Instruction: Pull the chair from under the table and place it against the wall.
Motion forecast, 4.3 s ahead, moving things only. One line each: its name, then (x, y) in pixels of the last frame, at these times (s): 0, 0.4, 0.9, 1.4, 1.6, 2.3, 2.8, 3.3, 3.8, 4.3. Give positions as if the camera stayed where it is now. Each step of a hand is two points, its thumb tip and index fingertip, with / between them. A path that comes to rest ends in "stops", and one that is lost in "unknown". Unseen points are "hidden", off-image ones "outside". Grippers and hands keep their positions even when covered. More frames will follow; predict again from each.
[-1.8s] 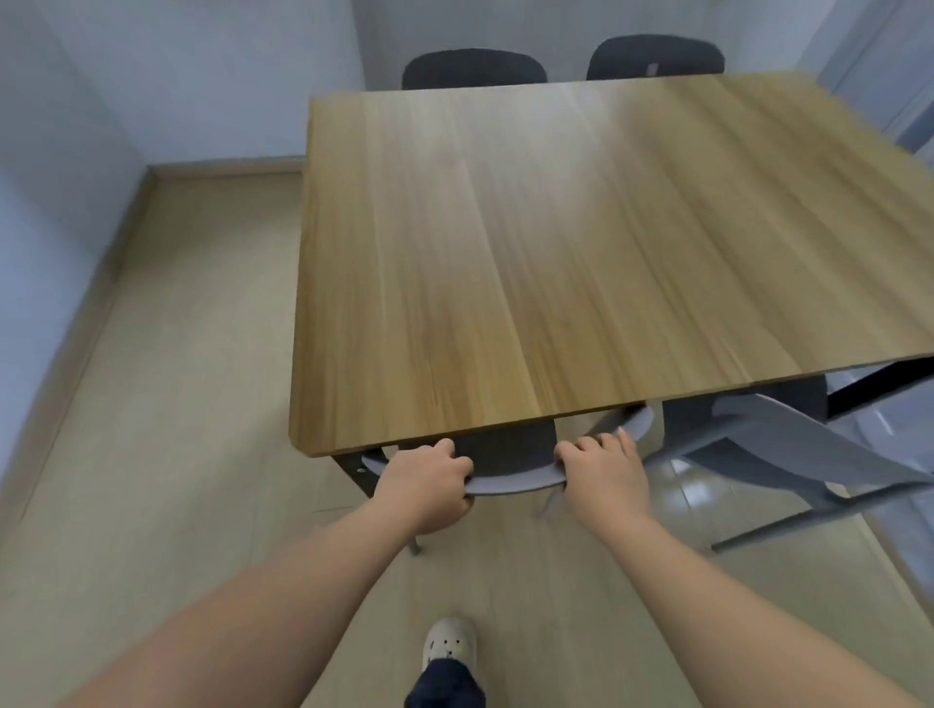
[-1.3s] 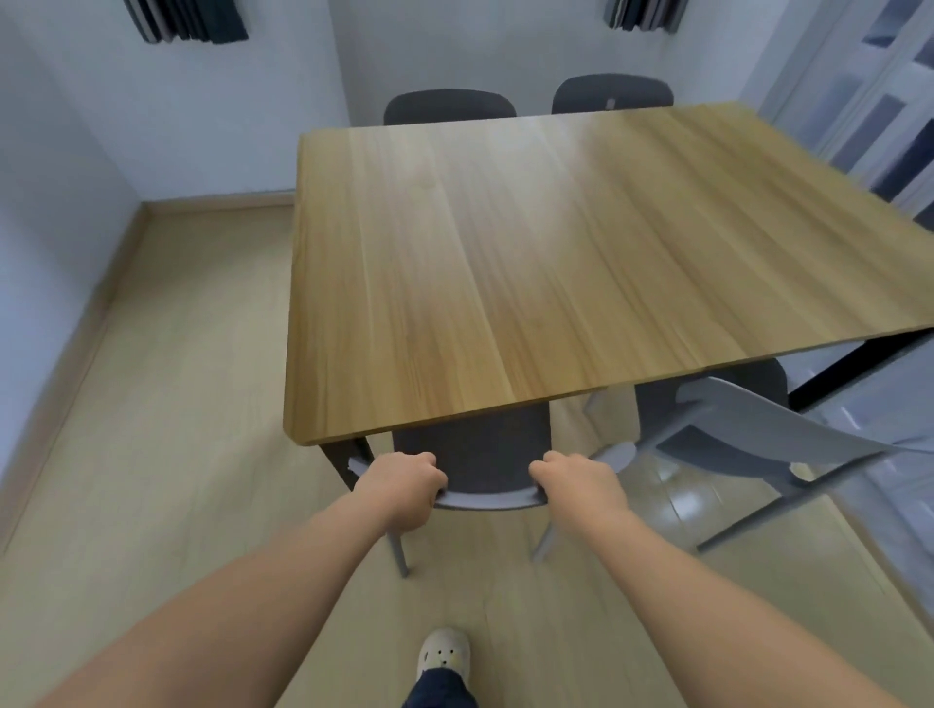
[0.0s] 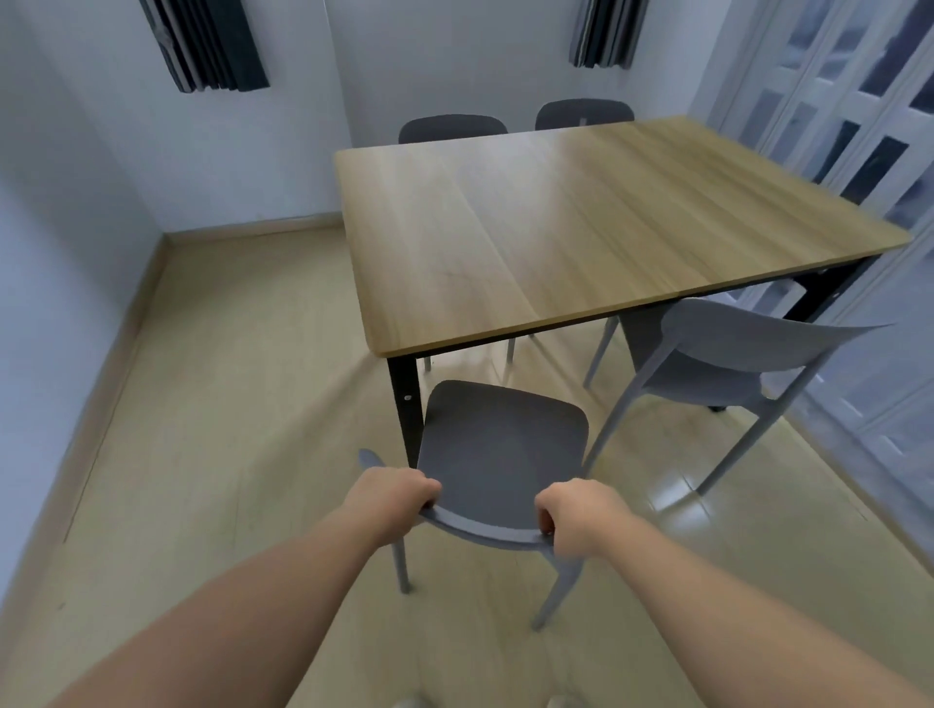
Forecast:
gray plastic chair: (493, 482) (451, 490) (477, 501) (415, 570) (323, 611) outside outside outside outside outside
left hand: (401, 499)/(421, 499) (372, 492)/(374, 473) (425, 532)/(424, 520) (314, 570)/(329, 557) (202, 597)/(210, 606) outside outside outside outside outside
right hand: (561, 528)/(546, 525) (489, 535)/(481, 530) (512, 548)/(496, 543) (466, 568)/(458, 572) (379, 576)/(376, 580) (86, 657)/(102, 655) outside outside outside outside

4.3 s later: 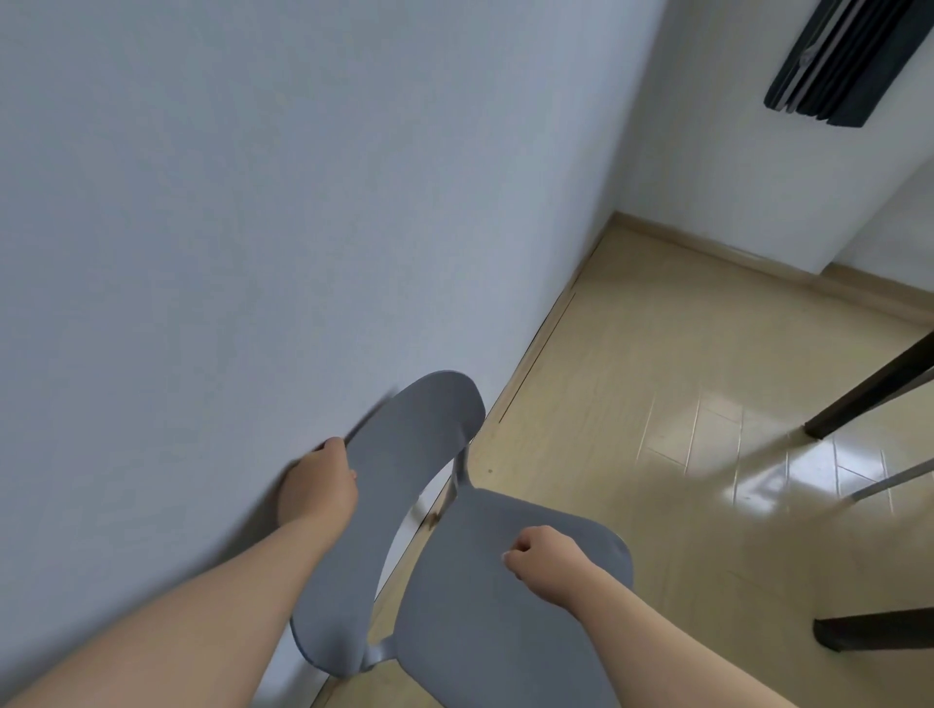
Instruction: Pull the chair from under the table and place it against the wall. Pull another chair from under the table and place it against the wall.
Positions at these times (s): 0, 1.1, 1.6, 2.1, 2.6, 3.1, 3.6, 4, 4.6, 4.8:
gray plastic chair: (455, 577) (523, 558) stops
left hand: (342, 464)/(328, 458) outside outside unknown
right hand: (508, 550)/(517, 562) outside outside unknown

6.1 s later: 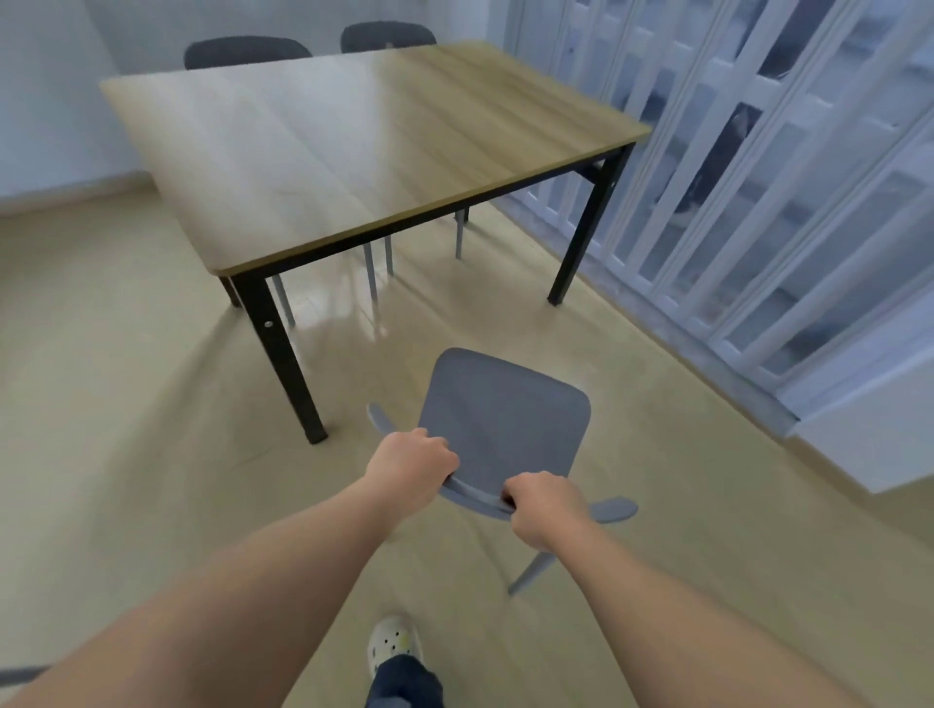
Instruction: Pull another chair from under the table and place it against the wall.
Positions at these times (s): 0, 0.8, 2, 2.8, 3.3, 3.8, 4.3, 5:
gray plastic chair: (496, 450) (374, 561) (250, 571) (153, 542) (37, 530) outside outside outside
left hand: (433, 458)/(443, 461) (119, 681)/(151, 660) outside outside outside outside outside outside
right hand: (527, 500)/(509, 497) outside (40, 564)/(41, 569) outside outside outside outside outside

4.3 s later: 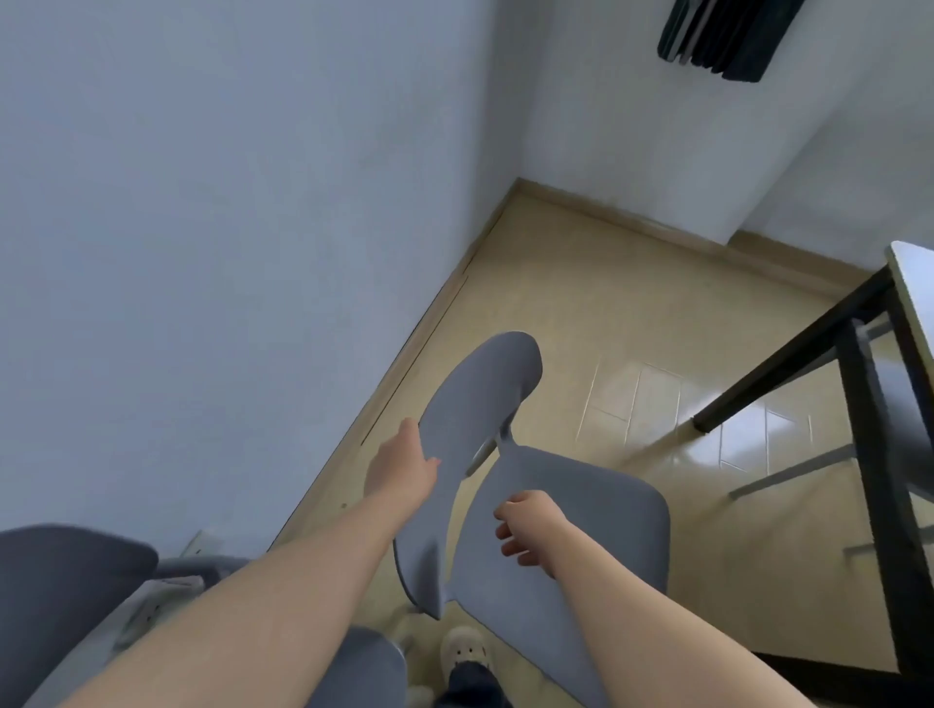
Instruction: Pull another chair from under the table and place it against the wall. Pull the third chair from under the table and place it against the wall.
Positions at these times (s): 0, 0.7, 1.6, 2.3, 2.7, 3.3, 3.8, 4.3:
gray plastic chair: (504, 526) (438, 517) (343, 488) (344, 459) (344, 459) (344, 459) hidden hidden
left hand: (427, 449)/(417, 442) (326, 424)/(311, 429) (177, 381)/(160, 386) (318, 361)/(324, 339) (555, 343)/(548, 339) (690, 283)/(681, 283) (718, 167)/(713, 173) (829, 141)/(823, 149)
right hand: (507, 513)/(496, 519) (435, 474)/(423, 486) (304, 459)/(303, 476) (390, 416)/(378, 426) (574, 369)/(568, 374) (710, 307)/(700, 311) (730, 192)/(721, 196) (841, 167)/(826, 172)

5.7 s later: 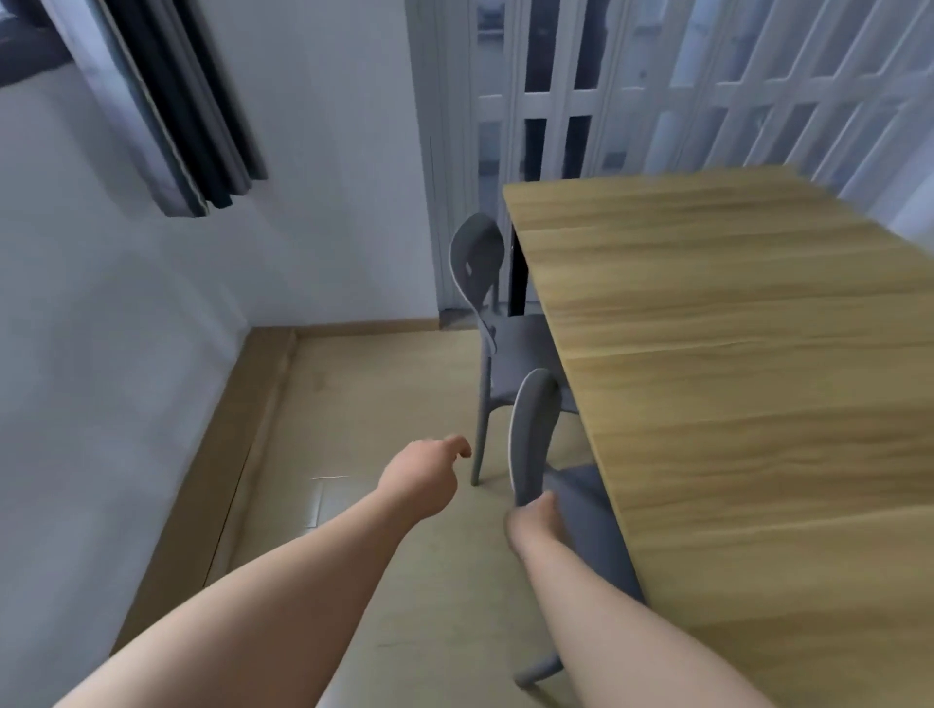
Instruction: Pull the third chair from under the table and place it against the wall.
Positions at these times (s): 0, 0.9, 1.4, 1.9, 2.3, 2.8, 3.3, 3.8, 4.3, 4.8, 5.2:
gray plastic chair: (569, 496) (564, 503) (558, 555) (555, 698) outside outside outside outside outside outside outside
left hand: (429, 461)/(465, 443) (520, 464)/(537, 471) (496, 509)/(510, 517) (447, 666)/(466, 666) outside outside outside outside outside outside unknown
right hand: (526, 508)/(544, 495) (538, 525)/(537, 521) (528, 592)/(522, 582) outside outside outside outside outside outside outside unknown

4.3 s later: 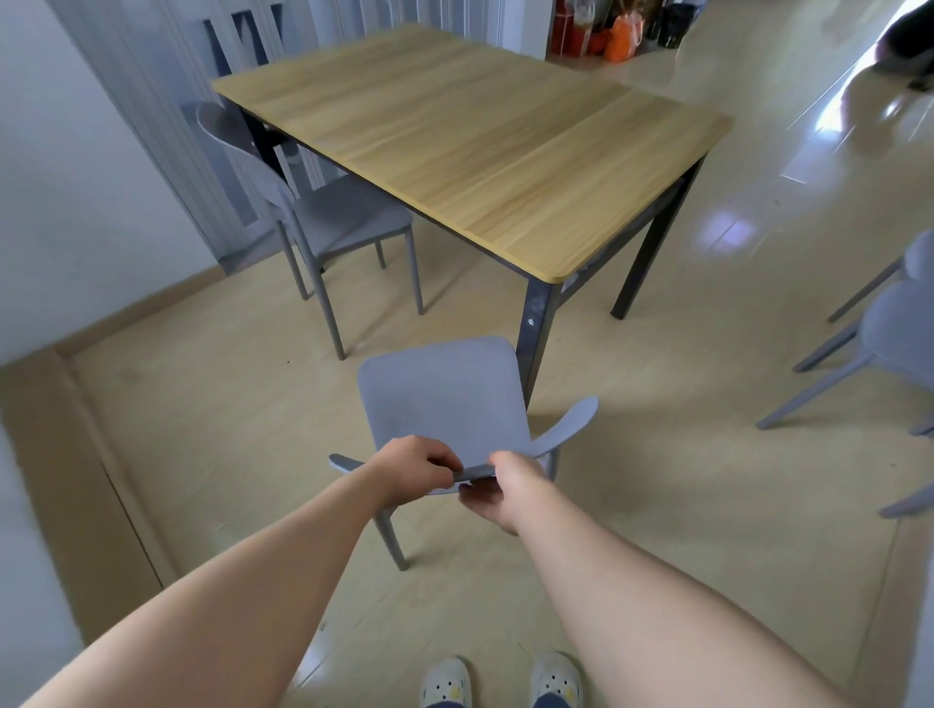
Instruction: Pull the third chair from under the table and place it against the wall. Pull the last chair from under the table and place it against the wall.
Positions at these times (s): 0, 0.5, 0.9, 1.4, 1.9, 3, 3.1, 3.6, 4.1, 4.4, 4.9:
gray plastic chair: (452, 426) (490, 426) (633, 453) (858, 463) outside outside outside outside outside stops
left hand: (442, 471)/(460, 468) (503, 457)/(517, 463) (688, 443)/(696, 456) (924, 421)/(923, 437) outside outside outside outside outside outside/(932, 342) (653, 267)/(646, 277)
right hand: (490, 465)/(480, 460) (569, 451)/(570, 438) (775, 428)/(766, 426) outside outside outside outside outside outside outside (690, 277)/(677, 261)

